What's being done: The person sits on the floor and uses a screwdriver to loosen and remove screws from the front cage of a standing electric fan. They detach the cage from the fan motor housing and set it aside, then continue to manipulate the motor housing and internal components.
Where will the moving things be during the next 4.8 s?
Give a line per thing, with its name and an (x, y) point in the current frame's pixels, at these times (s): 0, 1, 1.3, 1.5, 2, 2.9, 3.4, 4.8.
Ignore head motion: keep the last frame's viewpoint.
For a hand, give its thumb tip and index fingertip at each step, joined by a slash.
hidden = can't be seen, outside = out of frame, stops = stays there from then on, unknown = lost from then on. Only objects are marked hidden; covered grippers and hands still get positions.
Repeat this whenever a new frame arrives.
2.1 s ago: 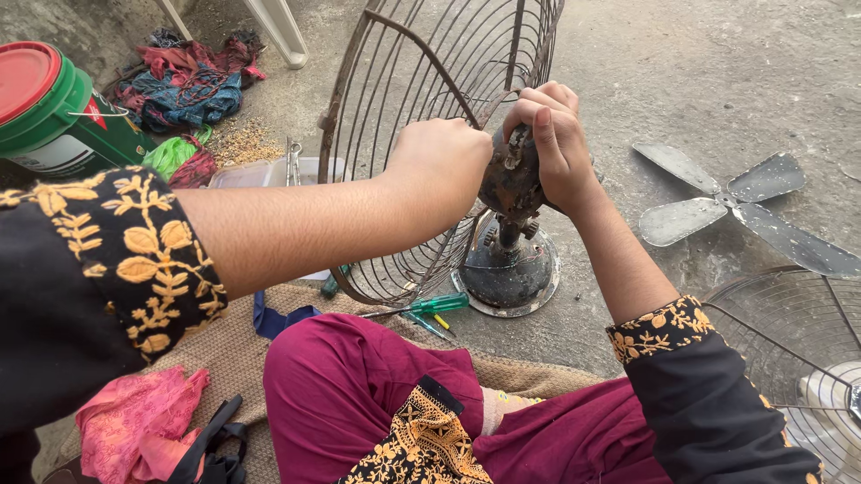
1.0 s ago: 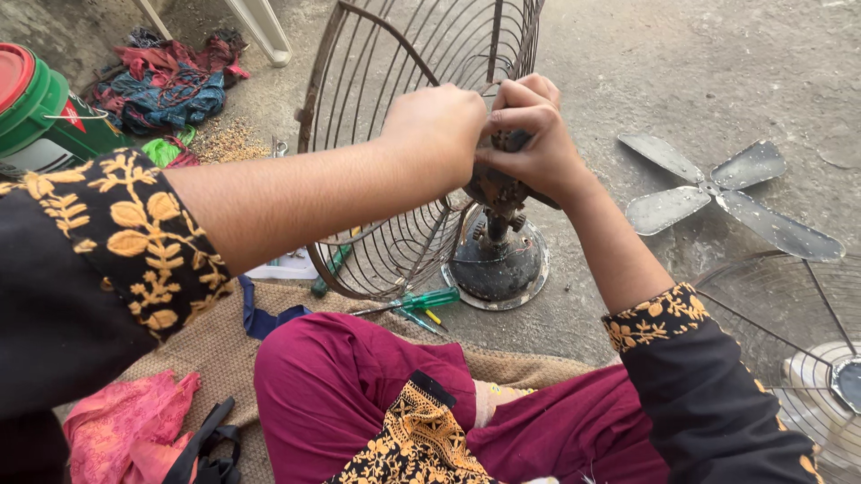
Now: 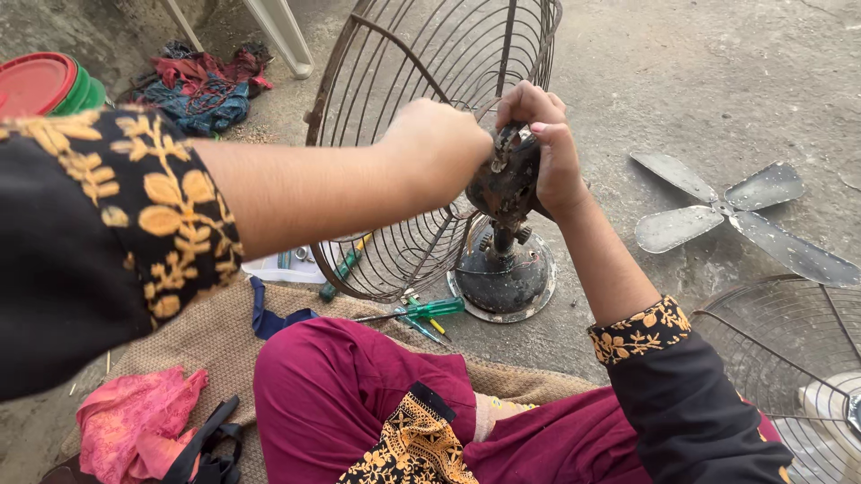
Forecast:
black electric fan with rusty wire cage: (496, 180) (489, 190) (482, 190) (483, 189) (485, 197) (502, 246) (502, 246) (502, 178)
small black screwdriver: (439, 166) (421, 168) (468, 156) hidden hidden (219, 257) hidden hidden
left hand: (448, 171)/(450, 169) (456, 161)/(446, 168) (451, 174)/(442, 166) (434, 185)/(438, 176) (445, 198)/(445, 193) (215, 301)/(213, 289) (53, 383)/(19, 353) (376, 198)/(347, 182)
right hand: (539, 123)/(509, 119) (472, 169)/(478, 158) (508, 120)/(472, 128) (529, 108)/(493, 144) (543, 106)/(506, 137) (331, 250)/(376, 170) (128, 375)/(33, 277) (538, 88)/(543, 70)

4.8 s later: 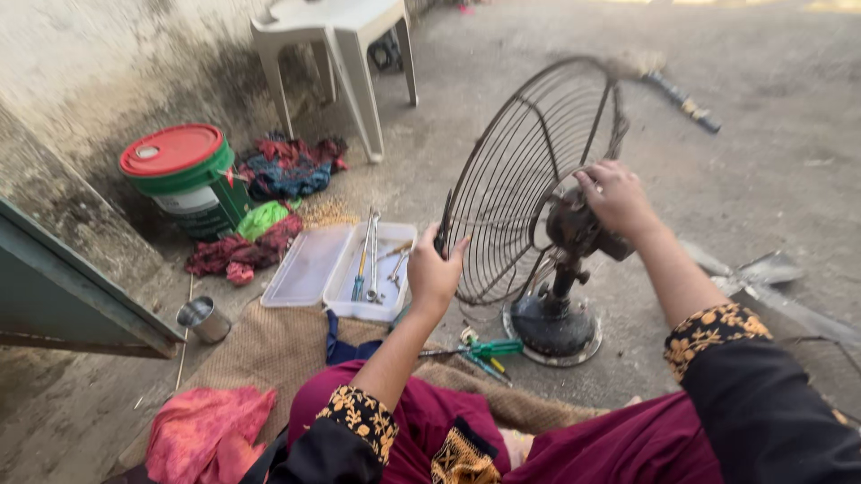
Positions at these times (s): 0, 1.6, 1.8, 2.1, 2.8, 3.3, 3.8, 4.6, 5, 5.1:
black electric fan with rusty wire cage: (565, 222) hidden (555, 233) (555, 234) (564, 234) (551, 233) stops
left hand: (467, 238)/(445, 226) (545, 217)/(546, 213) (548, 207)/(549, 205) (537, 192)/(537, 191) (520, 200)/(526, 202) (520, 205)/(514, 196) (512, 201)/(508, 199) (515, 209)/(512, 209) (508, 200)/(512, 209) (510, 198)/(515, 211)

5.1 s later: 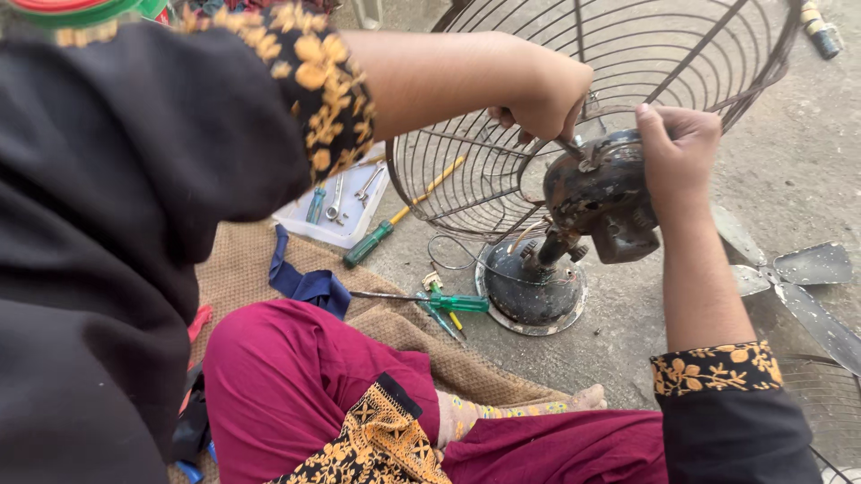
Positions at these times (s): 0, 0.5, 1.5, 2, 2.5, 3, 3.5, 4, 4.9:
black electric fan with rusty wire cage: (588, 186) (582, 190) (579, 179) (584, 179) (589, 181) (575, 194) (557, 172) (631, 194) (626, 253)
left hand: (535, 124)/(537, 144) (537, 141)/(539, 143) (389, 285)/(388, 279) (416, 215)/(414, 196) (404, 224)/(390, 211) (556, 262)/(536, 221) (554, 246)/(539, 230) (516, 253)/(518, 218) (532, 273)/(541, 231)
right hand: (643, 107)/(640, 144) (629, 114)/(622, 131) (649, 107)/(650, 128) (572, 245)/(622, 230) (548, 230)/(569, 214) (554, 219)/(563, 210) (553, 230)/(556, 219) (596, 211)/(566, 205) (618, 256)/(574, 238)

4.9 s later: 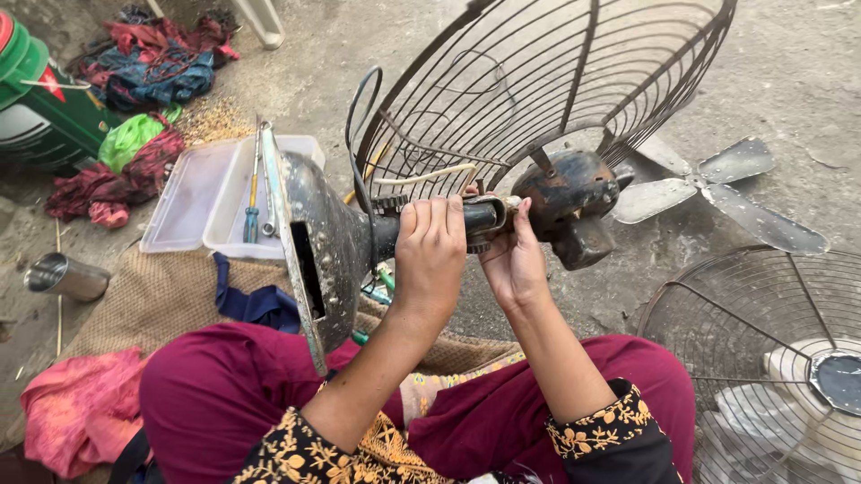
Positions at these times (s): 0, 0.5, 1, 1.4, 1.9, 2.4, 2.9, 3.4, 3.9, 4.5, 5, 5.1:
black electric fan with rusty wire cage: (531, 195) (499, 249) (508, 304) (498, 291) (505, 296) (506, 306) (504, 308) (480, 273) stops
left hand: (453, 234)/(450, 194) (427, 287)/(421, 247) (478, 297)/(489, 287) (465, 257)/(479, 239) (461, 257)/(492, 249) (456, 268)/(502, 265) (452, 271)/(497, 270) (429, 233)/(425, 203) (416, 233)/(435, 208) (419, 243)/(450, 217) (418, 248)/(450, 219) (417, 250)/(445, 214)
right hand: (530, 200)/(488, 193) (500, 250)/(460, 243) (486, 285)/(453, 280) (475, 284)/(456, 284) (479, 279)/(448, 282) (480, 287)/(448, 281) (493, 347)/(559, 328) (500, 321)/(545, 299) (494, 315)/(544, 297) (507, 291)/(575, 268) (513, 272)/(574, 260) (513, 270)/(575, 258)

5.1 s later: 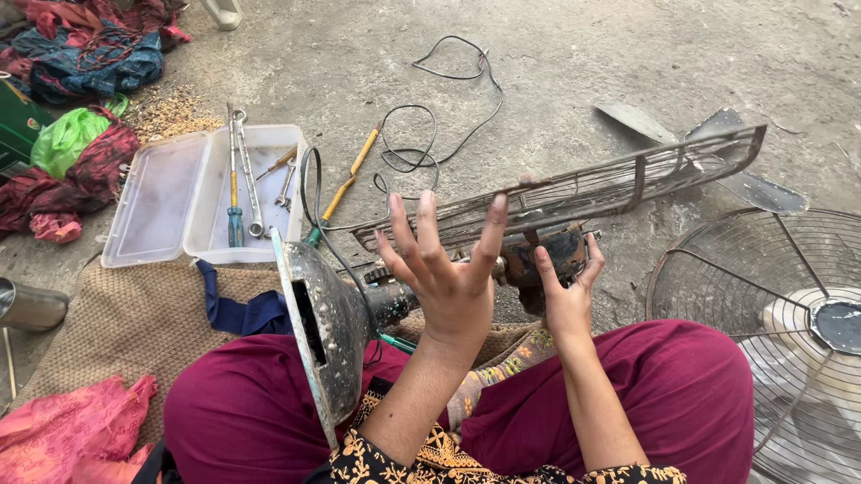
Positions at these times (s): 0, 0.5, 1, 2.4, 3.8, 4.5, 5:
black electric fan with rusty wire cage: (515, 255) (512, 253) (505, 253) (526, 241) (527, 232) (522, 235) (525, 240)
left hand: (458, 241)/(501, 201) (225, 295)/(200, 283) (475, 402)/(463, 383) (383, 246)/(379, 237) (475, 323)/(480, 324) (521, 260)/(525, 249) (525, 225)/(534, 215)
right hand: (539, 252)/(594, 234) (543, 248)/(597, 230) (532, 245)/(588, 225) (539, 237)/(603, 217) (537, 231)/(601, 211) (537, 235)/(599, 214) (543, 236)/(594, 218)

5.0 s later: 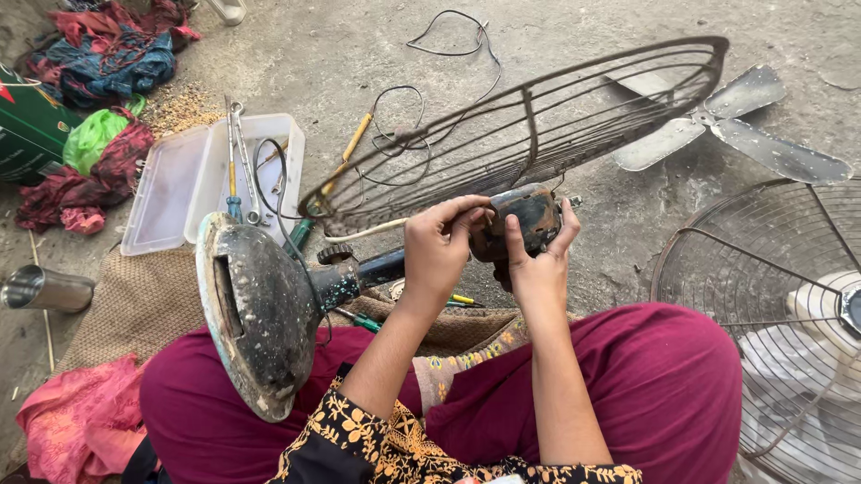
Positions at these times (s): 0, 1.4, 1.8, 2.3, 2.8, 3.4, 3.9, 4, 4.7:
left hand: (476, 209)/(486, 199) (477, 203)/(477, 195) (477, 200)/(476, 191) (478, 213)/(477, 202) (479, 213)/(478, 205) (480, 224)/(475, 220) (472, 222)/(476, 208) (465, 222)/(472, 200) (469, 214)/(472, 197)
right hand: (509, 221)/(571, 202) (494, 232)/(570, 203) (493, 224)/(563, 199) (493, 223)/(561, 197) (492, 223)/(561, 195) (495, 223)/(562, 198) (493, 227)/(576, 200) (492, 228)/(582, 202) (548, 223)/(566, 228)

